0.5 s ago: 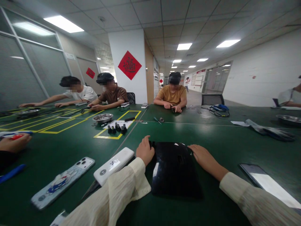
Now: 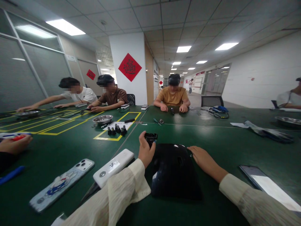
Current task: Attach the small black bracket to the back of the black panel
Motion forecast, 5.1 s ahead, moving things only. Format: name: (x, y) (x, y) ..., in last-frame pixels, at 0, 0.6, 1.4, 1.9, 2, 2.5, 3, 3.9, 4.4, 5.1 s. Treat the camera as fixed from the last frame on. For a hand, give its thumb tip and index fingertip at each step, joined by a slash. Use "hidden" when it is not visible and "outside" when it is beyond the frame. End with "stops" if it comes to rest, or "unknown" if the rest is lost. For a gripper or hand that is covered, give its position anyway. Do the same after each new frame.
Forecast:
small black bracket: (151, 139) (163, 145) (177, 148) (184, 148) (184, 149) (182, 152) (180, 155) stops
left hand: (153, 142)/(145, 132) (163, 153)/(159, 140) (163, 155)/(165, 146) (161, 151)/(164, 145) (161, 151)/(164, 145) (158, 149)/(161, 145) (159, 150)/(162, 145) stops
right hand: (192, 153)/(187, 150) (187, 151)/(181, 143) (180, 146)/(182, 133) (184, 147)/(182, 137) (182, 146)/(181, 137) (178, 152)/(178, 140) (173, 159)/(173, 142) (186, 151)/(185, 148) (189, 152)/(188, 146) (191, 159)/(183, 141)

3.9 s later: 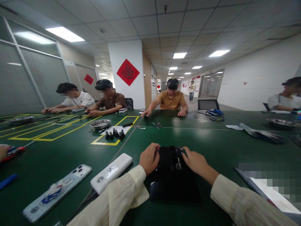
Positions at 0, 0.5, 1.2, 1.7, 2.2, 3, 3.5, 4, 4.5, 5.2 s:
glossy black panel: (174, 174) (174, 174) (174, 174) (174, 174) (174, 174) (174, 174) (174, 174) (174, 174) (175, 172) (171, 161)
small black bracket: (175, 158) (175, 158) (175, 158) (175, 158) (175, 158) (175, 158) (175, 158) (175, 153) (176, 154) (184, 154)
left hand: (157, 154)/(160, 150) (157, 155)/(160, 150) (157, 155)/(160, 148) (157, 155)/(158, 146) (161, 158)/(164, 155) (167, 166)/(170, 165) (166, 164)/(169, 165) (154, 146)/(154, 150) (145, 140)/(146, 143) (153, 143)/(153, 150)
right hand: (183, 153)/(183, 150) (186, 155)/(186, 149) (189, 162)/(181, 144) (187, 160)/(181, 147) (186, 148)/(183, 140) (173, 168)/(168, 166) (174, 169)/(167, 165) (173, 152)/(177, 137) (170, 154)/(173, 149) (190, 150)/(184, 145)

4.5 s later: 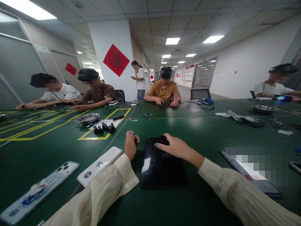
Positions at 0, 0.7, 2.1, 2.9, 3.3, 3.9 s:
glossy black panel: (163, 162) (160, 152) (167, 149) (167, 149) (166, 149) (164, 149)
small black bracket: (164, 144) (172, 144) (179, 147) (178, 146) stops
left hand: (133, 133)/(135, 136) (141, 135)/(142, 142) (157, 147)/(158, 148) (159, 148)/(160, 150) (159, 148)/(160, 152) (159, 148)/(157, 154)
right hand: (158, 145)/(162, 140) (178, 139)/(173, 135) (179, 144)/(174, 141) stops

